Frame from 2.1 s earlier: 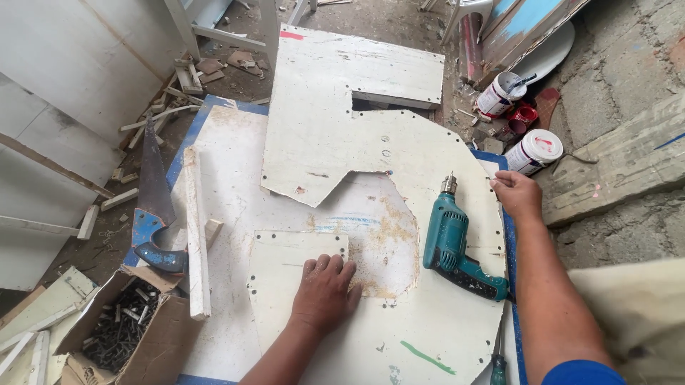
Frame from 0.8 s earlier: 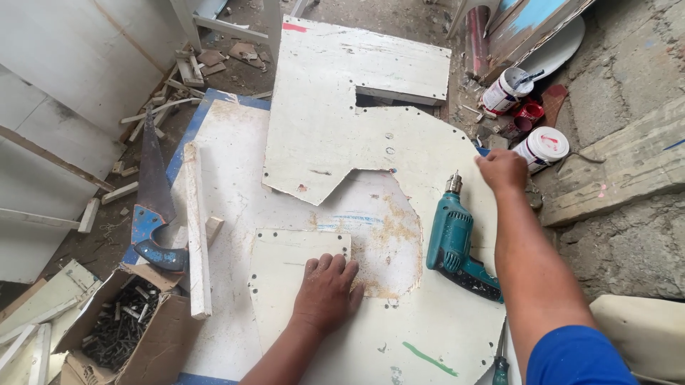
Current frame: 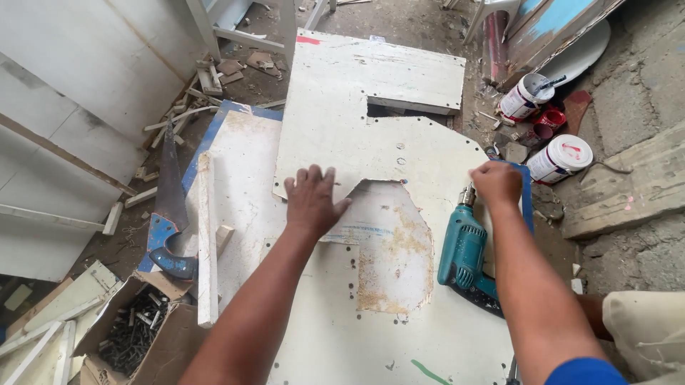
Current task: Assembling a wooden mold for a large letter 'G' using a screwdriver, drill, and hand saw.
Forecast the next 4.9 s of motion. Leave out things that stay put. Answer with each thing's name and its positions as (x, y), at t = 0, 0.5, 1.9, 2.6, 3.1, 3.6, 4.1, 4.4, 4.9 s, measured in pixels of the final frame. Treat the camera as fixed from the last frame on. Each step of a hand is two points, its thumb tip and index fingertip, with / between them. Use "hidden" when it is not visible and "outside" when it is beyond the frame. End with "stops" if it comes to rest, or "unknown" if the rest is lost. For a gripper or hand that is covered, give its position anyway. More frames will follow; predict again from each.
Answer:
long white wooden stick: (207, 240) (207, 240) (207, 240) (207, 240) (207, 240) (216, 221) (238, 260) (256, 253) (275, 255)
left hand: (347, 206)/(332, 178) (288, 261)/(274, 242) (317, 283)/(305, 268) (318, 278)/(304, 264) (261, 244)/(235, 225) (223, 253)/(210, 267) (239, 267)/(256, 289) (285, 289)/(275, 305) (292, 292)/(259, 309)
right hand: (479, 172)/(478, 170) (501, 190)/(515, 167) unknown

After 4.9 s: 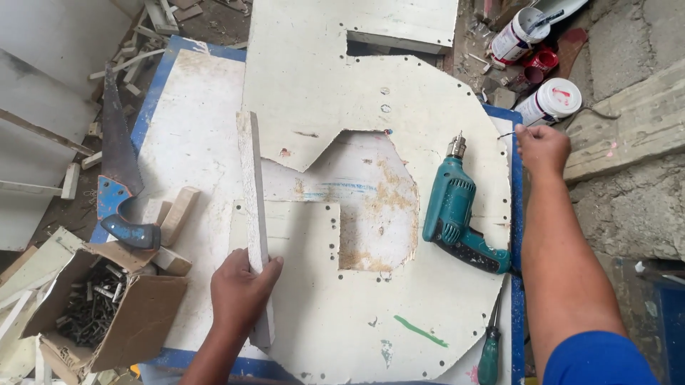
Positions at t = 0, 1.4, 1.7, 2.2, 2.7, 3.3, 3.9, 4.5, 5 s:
teal electric drill: (452, 214) (452, 214) (452, 214) (452, 214) (452, 214) (452, 214) (452, 214) (457, 214) (498, 277)
long white wooden stick: (255, 222) (253, 224) (252, 226) (252, 228) (250, 229) (250, 232) (250, 230) (263, 233) (266, 275)
left hand: (276, 260)/(242, 281) (277, 260)/(246, 282) (276, 260)/(249, 282) (276, 259)/(253, 281) (277, 260)/(253, 281) (278, 261)/(253, 280) (278, 260)/(254, 281) (285, 261)/(265, 273) (285, 269)/(255, 241)
right hand: (516, 126)/(518, 136) (503, 145)/(517, 125) (514, 144)/(509, 138) (505, 139)/(512, 143) (504, 136)/(511, 140) (511, 131)/(525, 156) (490, 134)/(496, 144) (442, 271)/(482, 208) (496, 316)/(522, 250)

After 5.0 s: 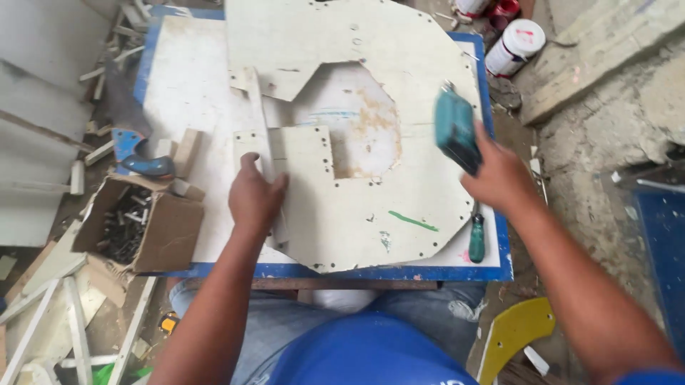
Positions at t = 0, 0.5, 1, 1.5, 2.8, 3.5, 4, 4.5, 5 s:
large plywood letter mold: (382, 66) (384, 65) (385, 56) (389, 50) (384, 58) (429, 20) (521, 13) (434, 25) (170, 55)
teal electric drill: (455, 130) (538, 270) (546, 244) (465, 263) (434, 286) stops
long white wooden stick: (264, 153) (261, 152) (261, 152) (261, 152) (256, 145) (242, 198) (389, 149) (217, 36) hidden
left hand: (282, 174)/(254, 156) (403, 180)/(376, 178) (411, 163)/(372, 186) (416, 140)/(374, 175) (281, 155)/(247, 144) (276, 199)/(272, 194) (421, 135)/(405, 135) (311, 53)/(294, 44) outside
right hand: (464, 178)/(478, 122) (523, 316)/(537, 286) (518, 286)/(562, 249) (449, 277)/(460, 237) (479, 219)/(483, 209) (529, 127)/(540, 87) unknown

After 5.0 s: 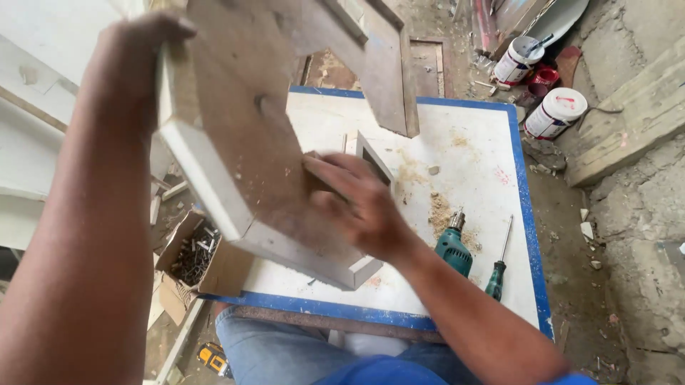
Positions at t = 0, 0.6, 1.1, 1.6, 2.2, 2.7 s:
large plywood letter mold: (262, 118) (259, 78) (332, 110) (341, 129) (354, 132) (354, 132)
teal electric drill: (453, 253) (453, 253) (453, 253) (453, 253) (503, 284) (508, 292)
long white wooden stick: hidden hidden (228, 83) (270, 174) (445, 267) (463, 249)
left hand: (188, 32)/(196, 36) (162, 25)/(172, 28) (264, 131)/(257, 137) (288, 192)/(271, 190) (395, 287)/(397, 272) (408, 279)/(405, 261)
right hand: (323, 194)/(316, 159) (373, 193)/(394, 196) (487, 187)/(502, 172) (502, 206)/(512, 194) (439, 316)/(467, 286) (480, 341)/(496, 298)

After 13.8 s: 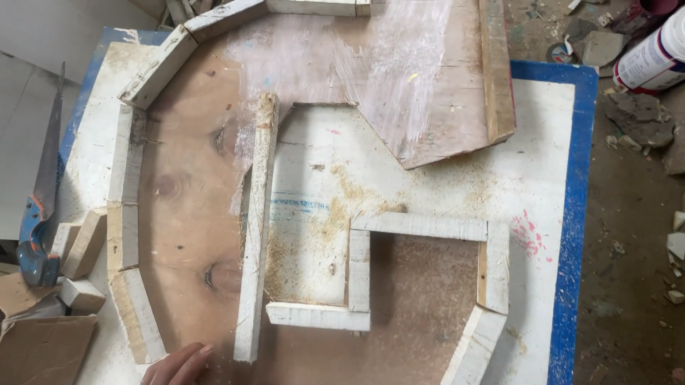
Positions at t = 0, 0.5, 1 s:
left hand: (210, 367)/(212, 347) outside/(208, 350) outside/(176, 371)

